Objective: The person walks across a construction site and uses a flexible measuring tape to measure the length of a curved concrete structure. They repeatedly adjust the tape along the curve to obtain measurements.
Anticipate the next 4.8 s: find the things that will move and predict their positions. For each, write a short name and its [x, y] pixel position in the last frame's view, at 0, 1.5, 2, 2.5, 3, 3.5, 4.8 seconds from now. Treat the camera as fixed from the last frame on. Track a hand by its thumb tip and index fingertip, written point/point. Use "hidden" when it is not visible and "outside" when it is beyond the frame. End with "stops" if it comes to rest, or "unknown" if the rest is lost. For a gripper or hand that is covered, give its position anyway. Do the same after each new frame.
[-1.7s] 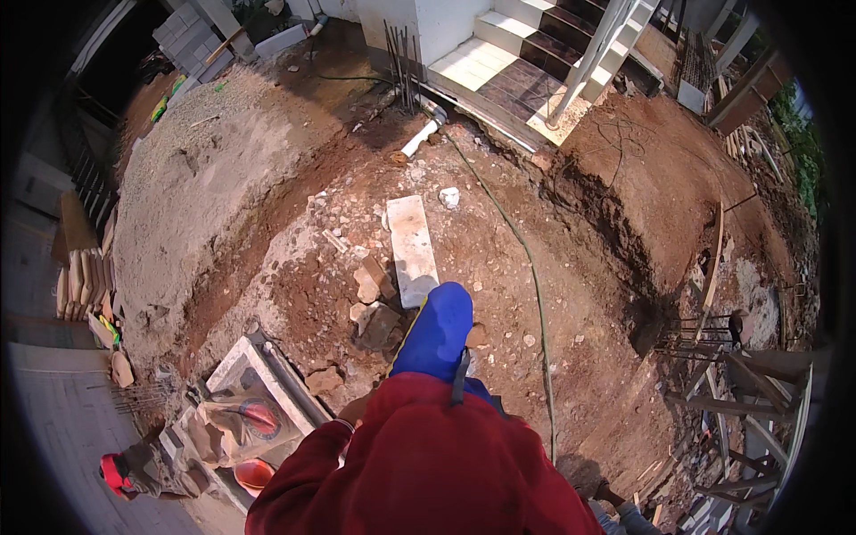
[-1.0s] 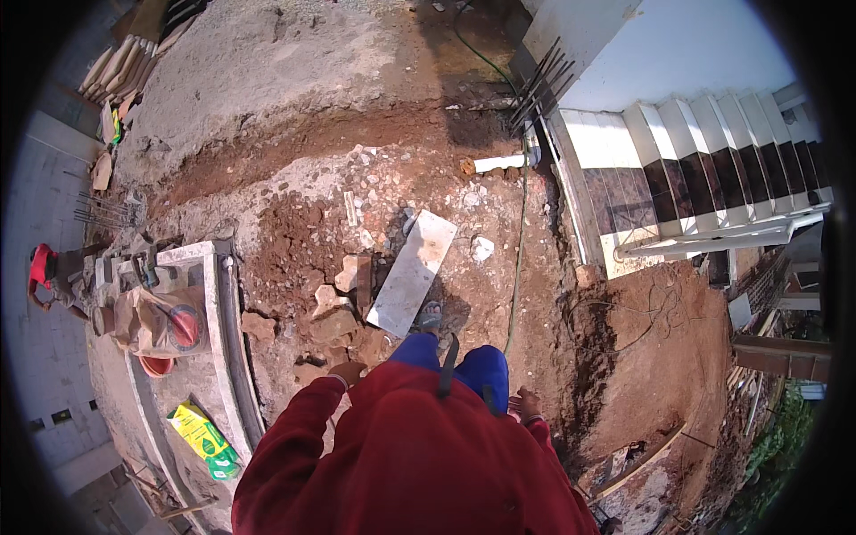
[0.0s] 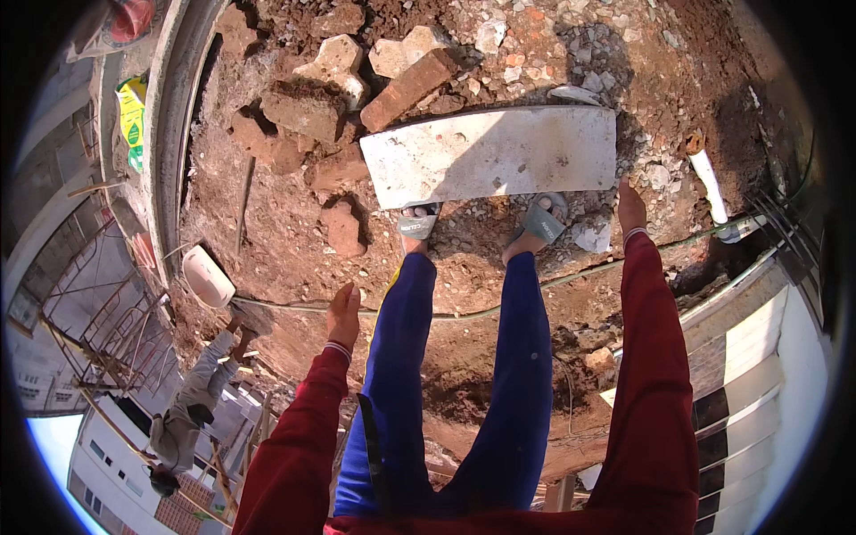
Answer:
white rectangular concrete block: [491, 154] [470, 239] [281, 170] [244, 118] stops
left hand: [357, 287]/[356, 283] [341, 247]/[357, 242] [216, 252]/[235, 238] [224, 224]/[250, 219] [267, 214]/[293, 206] [275, 295]/[288, 292] [421, 43]/[436, 43]
right hand: [625, 178]/[618, 193] [638, 225]/[632, 222] [328, 47]/[356, 51] [277, 49]/[319, 31] [480, 295]/[497, 286] [516, 392]/[527, 382] [617, 361]/[582, 343]

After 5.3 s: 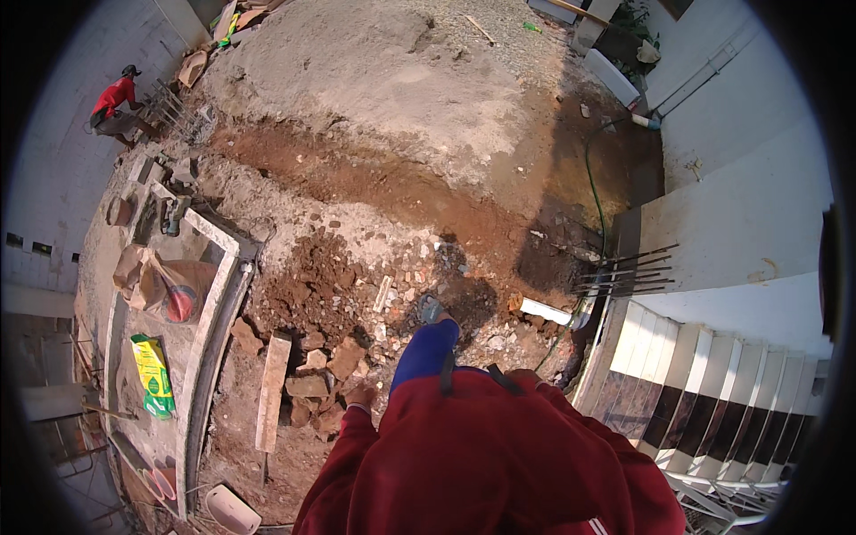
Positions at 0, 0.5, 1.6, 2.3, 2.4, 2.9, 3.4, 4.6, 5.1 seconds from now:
left hand: [359, 382]/[361, 382] [361, 321]/[366, 321] [397, 388]/[399, 384] [311, 330]/[313, 331] [311, 308]/[314, 309] [314, 357]/[317, 359] [359, 339]/[363, 341] [408, 227]/[402, 229] [447, 124]/[444, 130]
right hand: [496, 383]/[502, 379] [558, 302]/[559, 312] [502, 213]/[502, 217] [538, 315]/[535, 321] [543, 324]/[540, 329] [533, 309]/[528, 314] [538, 307]/[533, 312] [532, 275]/[533, 280] [556, 181]/[556, 184]

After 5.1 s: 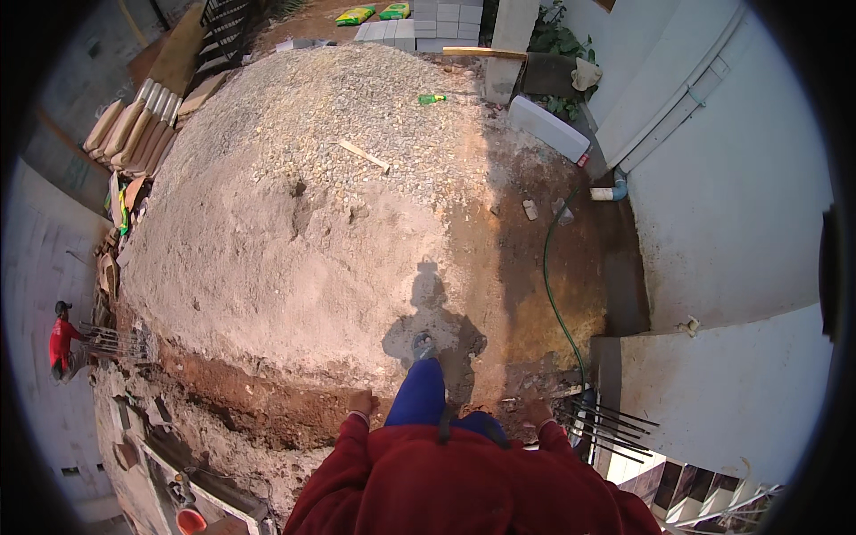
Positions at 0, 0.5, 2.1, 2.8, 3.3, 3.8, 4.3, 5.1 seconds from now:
left hand: [374, 391]/[373, 392] [356, 303]/[358, 306] [469, 222]/[479, 234] [496, 270]/[503, 274] [502, 351]/[499, 346] [513, 361]/[517, 348] [469, 450]/[476, 440] outside
right hand: [519, 414]/[520, 410] [513, 341]/[518, 333] [416, 110]/[418, 116] [426, 173]/[425, 175] [379, 267]/[381, 268] [360, 350]/[363, 347] [354, 477]/[358, 472] outside

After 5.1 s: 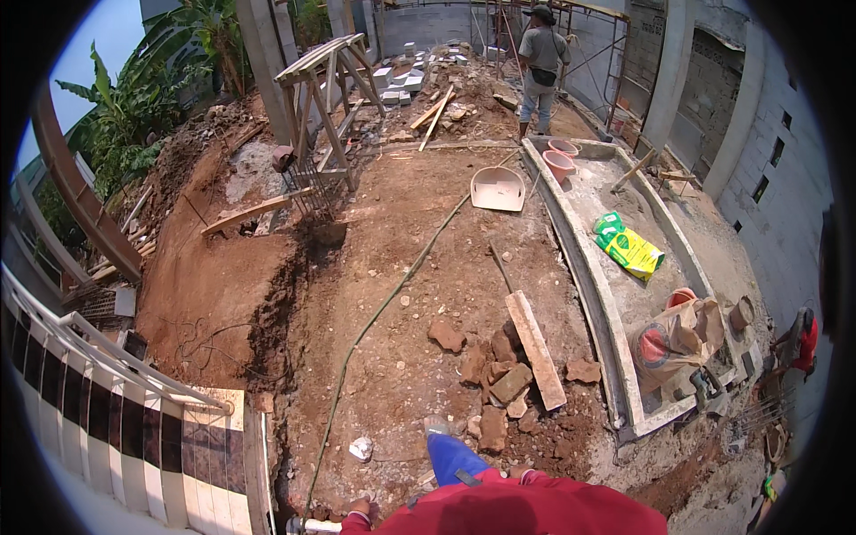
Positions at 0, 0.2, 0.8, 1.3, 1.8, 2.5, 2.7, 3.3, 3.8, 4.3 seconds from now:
thin translucent yellowish measuring tube: hidden hidden hidden hidden hidden [484, 142] [484, 142] [484, 142] [484, 142] [530, 92]
left hand: [365, 491]/[371, 494] [342, 488]/[348, 491] [359, 336]/[362, 343] [390, 302]/[393, 308] [401, 254]/[401, 261] [390, 204]/[392, 209] [379, 169]/[381, 171] [409, 152]/[409, 157] [437, 130]/[437, 134] [449, 117]/[450, 119]
right hand: [507, 467]/[506, 470] [508, 389]/[504, 393] [507, 372]/[503, 378] [508, 325]/[506, 332] [496, 237]/[495, 243] [483, 205]/[486, 211] [478, 197]/[479, 203] [478, 161]/[479, 168] [504, 108]/[504, 112] [511, 45]/[517, 46]

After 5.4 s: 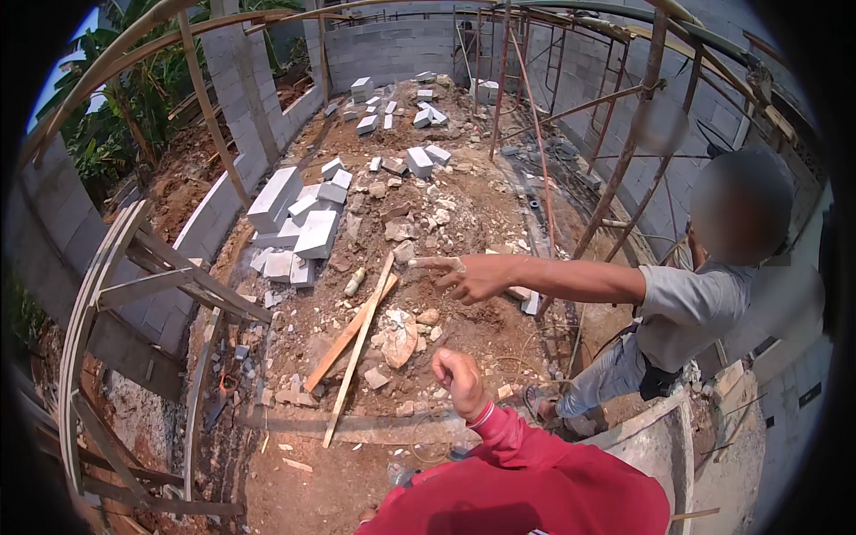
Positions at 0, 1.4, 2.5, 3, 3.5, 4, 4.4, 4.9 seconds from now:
thin translucent yellowish measuring tube: [471, 364] [494, 374] [303, 479] [267, 499] [289, 491] [282, 474] [199, 376] [192, 383]
left hand: [370, 501]/[374, 501] [367, 505]/[372, 506] [220, 476]/[224, 471] [159, 463]/[167, 461] [102, 465]/[124, 469] [93, 438]/[112, 448] [117, 393]/[125, 405] [118, 371]/[126, 383]
right hand: [450, 352]/[449, 378] [396, 385]/[405, 405] [182, 461]/[196, 472] [176, 470]/[173, 464] [277, 469]/[280, 467] [331, 438]/[334, 433] [176, 407]/[180, 409] [209, 395]/[212, 393]

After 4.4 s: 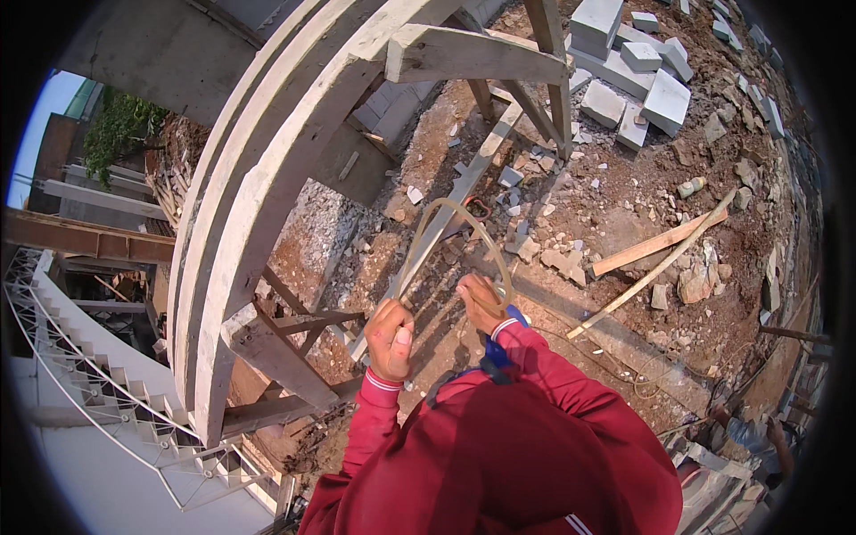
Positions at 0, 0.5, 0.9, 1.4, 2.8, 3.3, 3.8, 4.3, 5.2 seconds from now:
thin translucent yellowish measuring tube: [455, 206] [441, 186] [460, 223] [435, 209] [413, 165] [452, 171] [447, 165] [443, 159] [468, 193]
left hand: [405, 326]/[400, 329] [341, 212]/[356, 234] [328, 190]/[343, 211] [336, 191]/[348, 204] [358, 166]/[363, 158] [369, 160]/[380, 158] [359, 158]/[369, 150] [372, 165]/[386, 162] [445, 181]/[459, 176]
right hand: [464, 291]/[466, 290] [497, 258]/[498, 254] [509, 262]/[509, 261] [476, 243]/[480, 240] [451, 212]/[455, 216] [465, 209]/[469, 210] [466, 203]/[474, 202] [423, 192]/[435, 173] [466, 203]/[470, 199]

